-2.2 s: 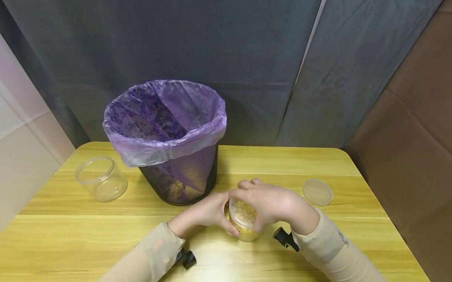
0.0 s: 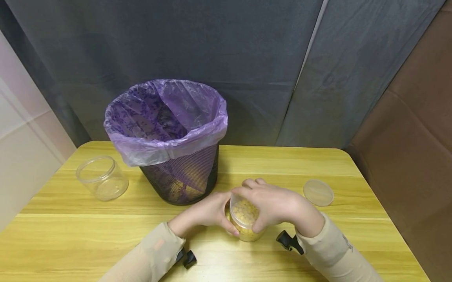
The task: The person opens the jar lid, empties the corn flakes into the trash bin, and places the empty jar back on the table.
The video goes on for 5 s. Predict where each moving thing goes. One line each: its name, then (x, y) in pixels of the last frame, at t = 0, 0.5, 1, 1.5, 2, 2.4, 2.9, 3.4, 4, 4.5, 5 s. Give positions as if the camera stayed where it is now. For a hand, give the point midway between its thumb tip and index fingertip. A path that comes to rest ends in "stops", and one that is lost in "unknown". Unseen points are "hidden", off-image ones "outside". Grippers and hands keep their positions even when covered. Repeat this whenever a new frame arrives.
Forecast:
round translucent plastic lid: (250, 208) (250, 208) (250, 208) (250, 208) (249, 208) (250, 207) (250, 207) (255, 199) (265, 182) (276, 175) (280, 176)
right hand: (235, 210) (234, 211) (233, 213) (229, 204) (230, 206) (232, 206) (233, 207) (239, 196) (250, 180) (261, 172) (264, 173)

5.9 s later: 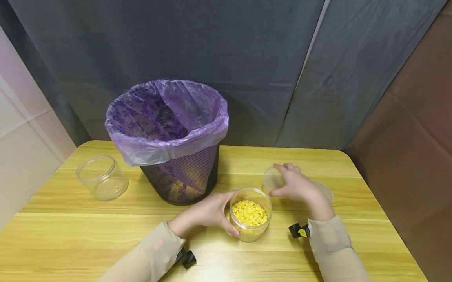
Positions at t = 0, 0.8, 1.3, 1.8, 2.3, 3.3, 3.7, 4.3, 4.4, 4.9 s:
clear plastic jar of corn flakes: hidden (250, 215) (250, 215) (250, 215) (250, 216) (249, 216) (246, 214) (241, 204) (240, 204) (237, 201)
round translucent plastic lid: (278, 181) (276, 187) (277, 189) stops

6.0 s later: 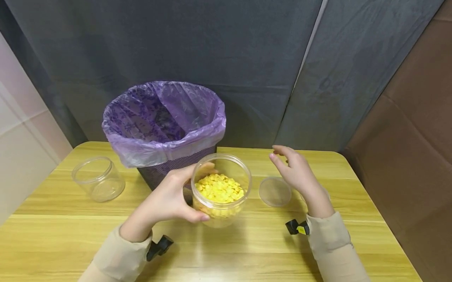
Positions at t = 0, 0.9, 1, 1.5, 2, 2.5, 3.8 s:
clear plastic jar of corn flakes: (221, 190) (211, 187) (210, 187) (209, 187) (207, 186) (197, 186) (160, 183)
left hand: (203, 190) (195, 190) (194, 190) (194, 190) (191, 189) (181, 188) (145, 188)
right hand: (261, 150) (236, 125) (232, 122) (213, 116) (210, 116) (210, 114) (205, 118)

